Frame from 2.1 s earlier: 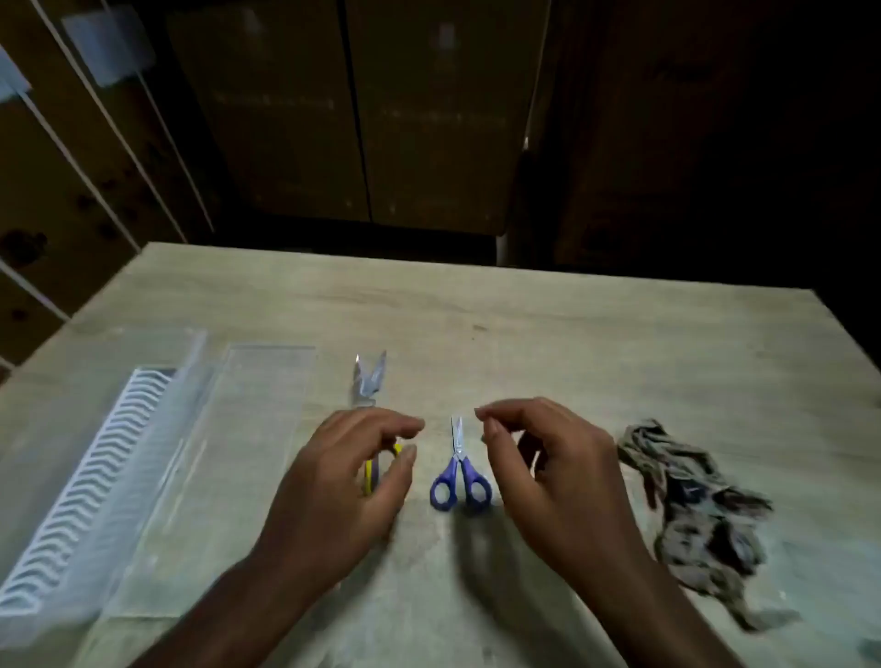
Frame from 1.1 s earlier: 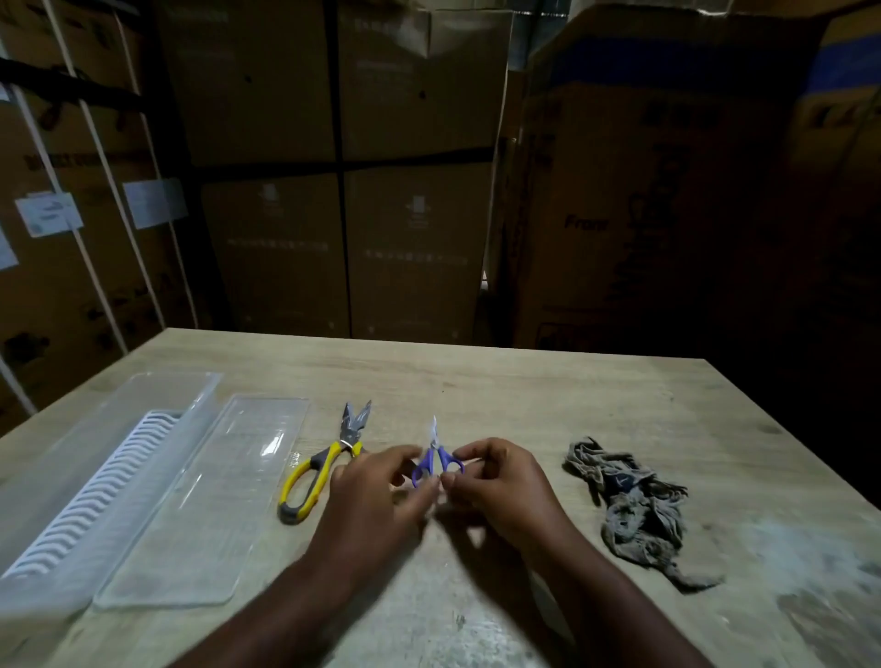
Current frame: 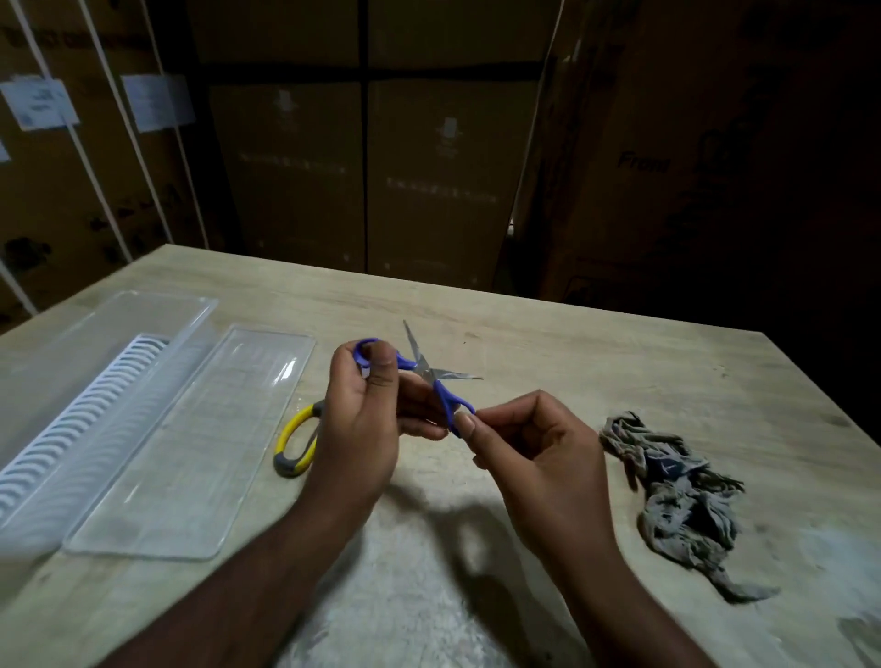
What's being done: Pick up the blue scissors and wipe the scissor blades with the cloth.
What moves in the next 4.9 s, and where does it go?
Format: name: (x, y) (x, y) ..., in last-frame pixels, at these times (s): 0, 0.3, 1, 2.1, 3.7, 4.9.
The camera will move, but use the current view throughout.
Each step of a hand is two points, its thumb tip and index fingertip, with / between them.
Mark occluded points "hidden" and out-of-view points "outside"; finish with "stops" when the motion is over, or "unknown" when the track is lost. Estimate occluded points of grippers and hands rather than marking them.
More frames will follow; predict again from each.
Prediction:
small blue-handled scissors: (427, 376) (424, 405) (434, 418) hidden hidden (458, 454)
crumpled grey cloth: (681, 499) (681, 499) (643, 489) hidden hidden (532, 512)
left hand: (382, 345)/(399, 360) (392, 357)/(401, 381) (418, 363)/(425, 395) unknown
right hand: (462, 420)/(478, 427) (432, 471)/(447, 484) (579, 471)/(586, 408) unknown

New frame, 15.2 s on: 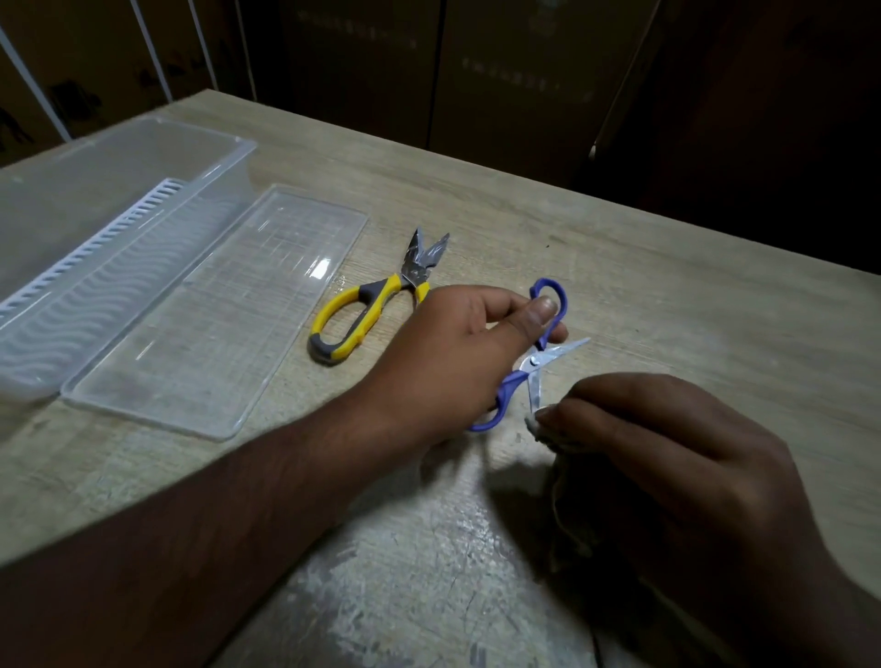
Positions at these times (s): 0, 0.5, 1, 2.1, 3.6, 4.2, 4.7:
small blue-handled scissors: (530, 362) (526, 360) (535, 367) (528, 366) (524, 352) (527, 366) (536, 387)
crumpled grey cloth: hidden (592, 470) (547, 466) (554, 477) (560, 494) (557, 462) (563, 469)
left hand: (542, 302)/(556, 340) (540, 295)/(553, 331) (566, 305)/(571, 342) (544, 305)/(553, 346) (541, 292)/(551, 331) (533, 317)/(544, 350) (554, 336)/(562, 368)

